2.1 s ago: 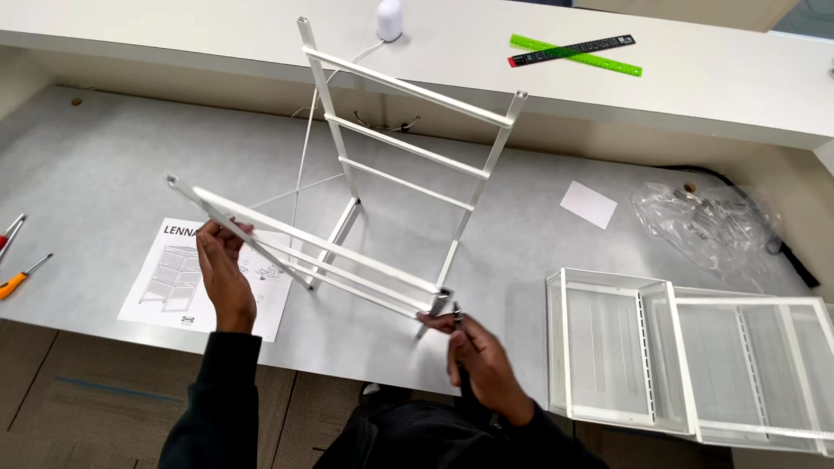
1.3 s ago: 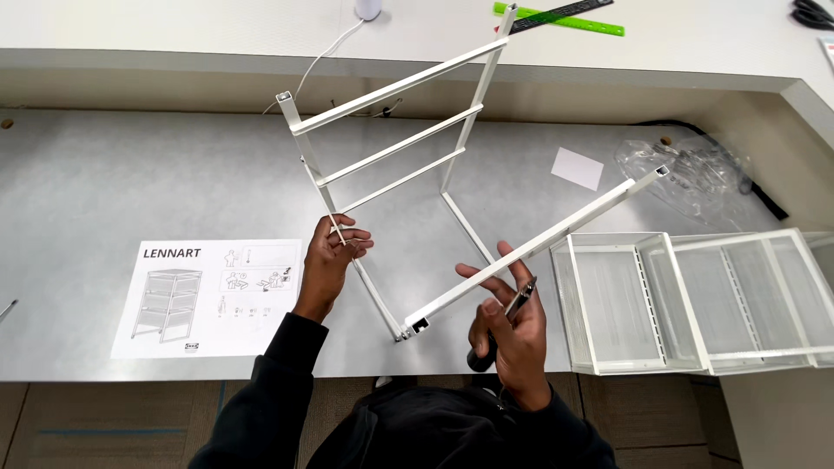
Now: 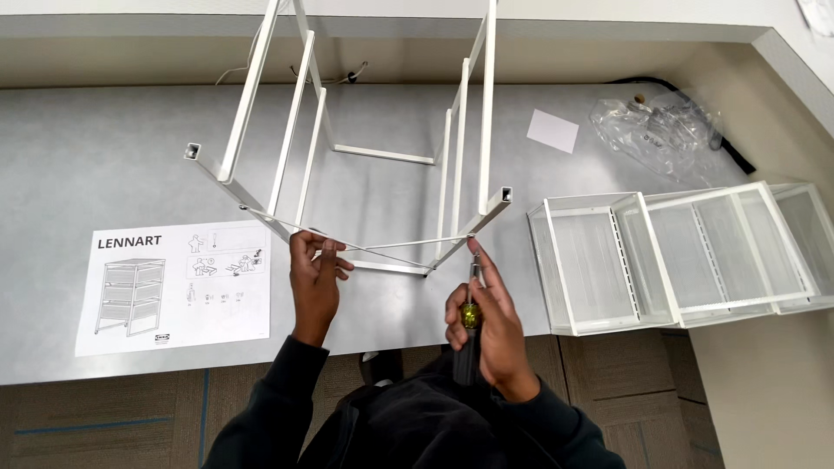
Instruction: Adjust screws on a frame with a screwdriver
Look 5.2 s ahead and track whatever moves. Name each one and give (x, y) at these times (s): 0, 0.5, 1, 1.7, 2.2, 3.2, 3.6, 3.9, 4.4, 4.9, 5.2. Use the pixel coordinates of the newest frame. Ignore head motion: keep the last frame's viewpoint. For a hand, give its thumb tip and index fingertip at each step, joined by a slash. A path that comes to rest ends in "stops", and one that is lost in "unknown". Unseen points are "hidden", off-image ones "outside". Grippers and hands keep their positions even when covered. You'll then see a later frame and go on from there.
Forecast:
white metal drawer frame: (371, 169) (369, 177) (369, 177) (369, 177) (367, 177) (372, 181) (369, 190) (365, 190) stops
black and yellow-green screwdriver: (470, 315) (471, 305) (466, 303) (457, 299) (456, 297) (438, 307) (431, 322) (428, 327) (420, 329) stops
left hand: (326, 242)/(325, 239) (435, 344)/(436, 333) (480, 363)/(452, 333) (481, 356)/(445, 336) (471, 350)/(443, 333) (443, 355)/(419, 345) (436, 357)/(418, 360) (401, 354)/(424, 363) (401, 363)/(421, 356) (404, 369)/(415, 352) (392, 375)/(394, 357)
right hand: (476, 282)/(471, 241) (471, 272)/(469, 232) (467, 267)/(462, 227) (464, 255)/(460, 217) (466, 252)/(459, 218) (452, 271)/(449, 231) (444, 286)/(440, 246) (437, 293)/(436, 251) stops

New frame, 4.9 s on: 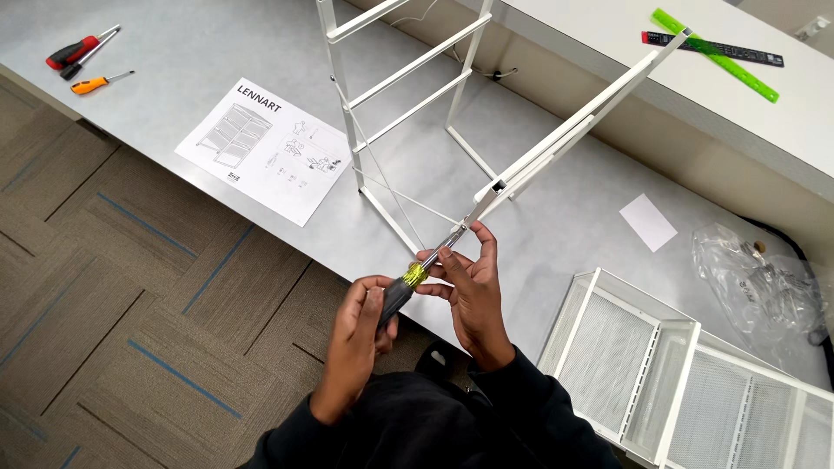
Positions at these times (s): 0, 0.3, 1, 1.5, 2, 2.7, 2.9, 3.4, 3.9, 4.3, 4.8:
black and yellow-green screwdriver: (414, 275) (410, 272) (411, 275) (403, 308) (394, 305) (402, 294) (403, 295) (403, 294) (405, 293) (408, 293) (412, 291)
left hand: (380, 290)/(398, 290) (368, 289)/(379, 282) (387, 300)/(382, 279) (379, 328)/(388, 311) (375, 322)/(382, 309) (384, 309)/(389, 297) (384, 310)/(389, 298) (384, 309)/(389, 299) (394, 308)/(383, 302) stops
right hand: (444, 250)/(466, 224) (443, 250)/(464, 225) (444, 243)/(458, 217) (439, 271)/(457, 242) (425, 286)/(443, 256) (425, 277)/(436, 255) (424, 278)/(436, 256) (424, 277)/(436, 257) (426, 275)/(437, 259) (428, 270)/(438, 259) (429, 267)/(439, 256)

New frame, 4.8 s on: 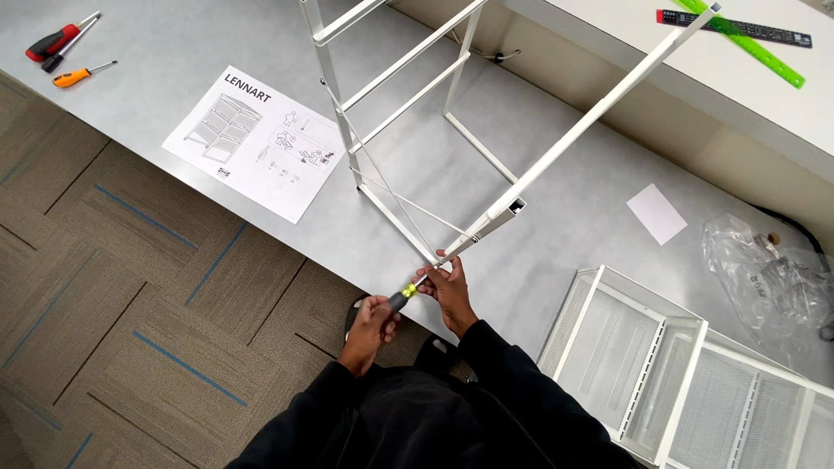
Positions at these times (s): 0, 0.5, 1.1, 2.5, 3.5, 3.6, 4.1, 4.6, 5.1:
white metal drawer frame: (446, 139) (449, 138) (466, 147) (533, 189) stops
black and yellow-green screwdriver: (409, 290) (416, 292) (418, 300) (359, 263) stops
left hand: (389, 304)/(386, 302) (392, 303)/(390, 302) (398, 313)/(399, 314) (347, 284)/(346, 279) (344, 280)/(342, 273) (343, 280)/(342, 272) (344, 281)/(342, 273) stops
right hand: (427, 265)/(438, 253) (431, 265)/(442, 253) (457, 265)/(457, 258) (378, 240)/(391, 218) stops

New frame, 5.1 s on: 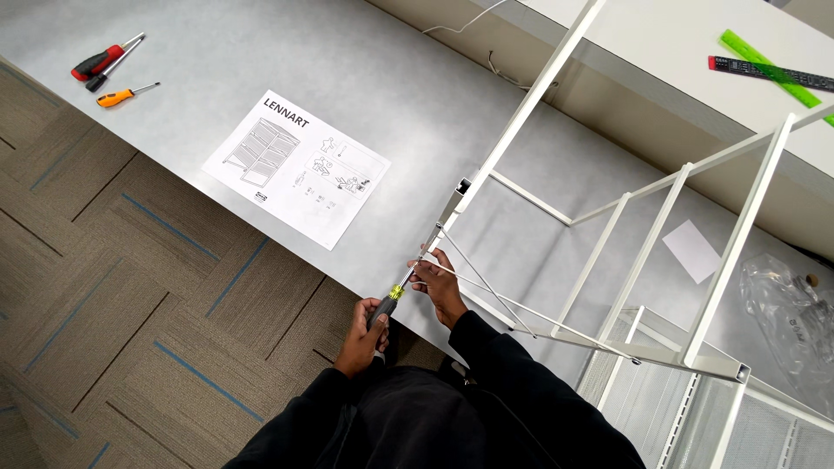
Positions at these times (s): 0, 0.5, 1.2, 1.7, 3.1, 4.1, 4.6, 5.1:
black and yellow-green screwdriver: (396, 292) (396, 292) (400, 289) (398, 286) (400, 283) (393, 286) (381, 269) (402, 271)
left hand: (384, 314)/(383, 307) (375, 305)/(383, 307) (386, 300)/(380, 298) (385, 302)/(372, 295) (383, 294)/(384, 293) (381, 305)/(384, 296) (365, 301)/(366, 280) (383, 303)/(378, 278)
right hand: (414, 268)/(425, 248) (414, 268)/(425, 249) (413, 265)/(427, 247) (413, 261)/(424, 244) (414, 257)/(424, 241) (420, 277)/(418, 273) (447, 260)/(462, 233) (490, 207)/(449, 190)

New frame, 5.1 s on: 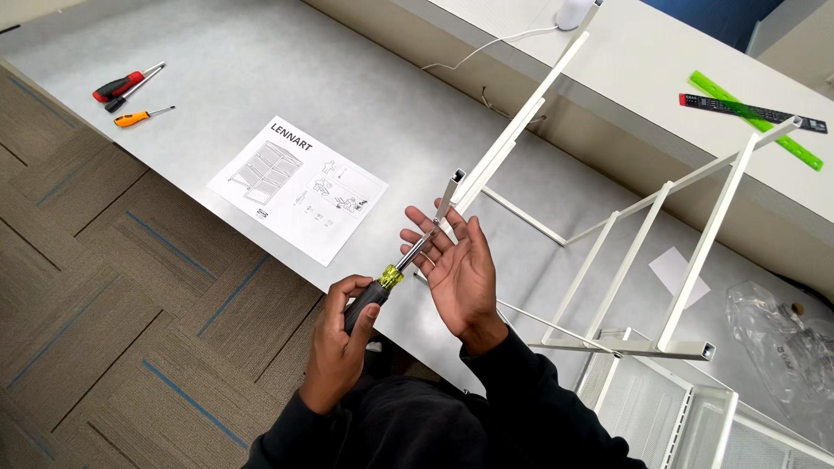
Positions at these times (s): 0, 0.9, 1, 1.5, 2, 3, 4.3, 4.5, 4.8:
black and yellow-green screwdriver: (391, 278) (393, 272) (394, 271) (392, 264) (394, 272) (396, 275) (381, 304) (363, 297) (384, 271)
left hand: (371, 306)/(369, 284) (376, 298)/(372, 279) (381, 301)/(372, 278) (355, 270)/(371, 283) (382, 307)/(354, 272) (388, 312)/(360, 273) (384, 320)/(392, 310) (385, 300)/(376, 308) (407, 265)/(410, 248)
right hand: (473, 218)/(436, 203) (470, 217)/(435, 202) (469, 217)/(436, 202) (468, 221)/(442, 205) (468, 223)/(442, 208) (472, 220)/(440, 209) (462, 249)/(448, 221) (453, 318)/(443, 286) (505, 358)/(500, 360)

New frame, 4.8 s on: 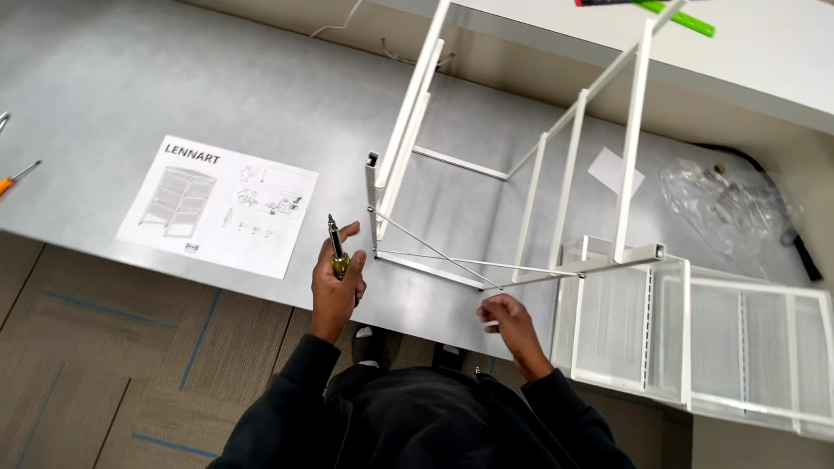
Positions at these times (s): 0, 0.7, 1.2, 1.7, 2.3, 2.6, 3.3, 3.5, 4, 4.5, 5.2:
white metal drawer frame: (490, 186) (484, 178) (475, 199) (453, 195) (450, 202) (453, 205) (440, 197) stops
black and yellow-green screwdriver: (340, 264) (355, 230) (339, 194) (341, 157) (353, 164) (354, 170) (344, 186) (360, 186) (365, 207) (352, 205) (353, 203)
left hand: (361, 250)/(359, 232) (380, 223)/(380, 212) (368, 186)/(372, 164) (366, 152)/(371, 137) (375, 166)/(378, 141) (373, 171)/(378, 147) (308, 151)/(326, 156) (312, 168)/(333, 169) (320, 215)/(327, 206) (310, 196)/(316, 185) (309, 169)/(324, 158)
right hand: (485, 302)/(481, 305) (533, 265)/(523, 266) (570, 240)/(555, 249) (559, 209)/(538, 212) (539, 197)/(526, 196) (537, 196)/(526, 196) (384, 207)/(386, 183) (412, 192)/(419, 179) (377, 193)/(394, 157) (354, 196)/(360, 163) (353, 193)/(354, 162)

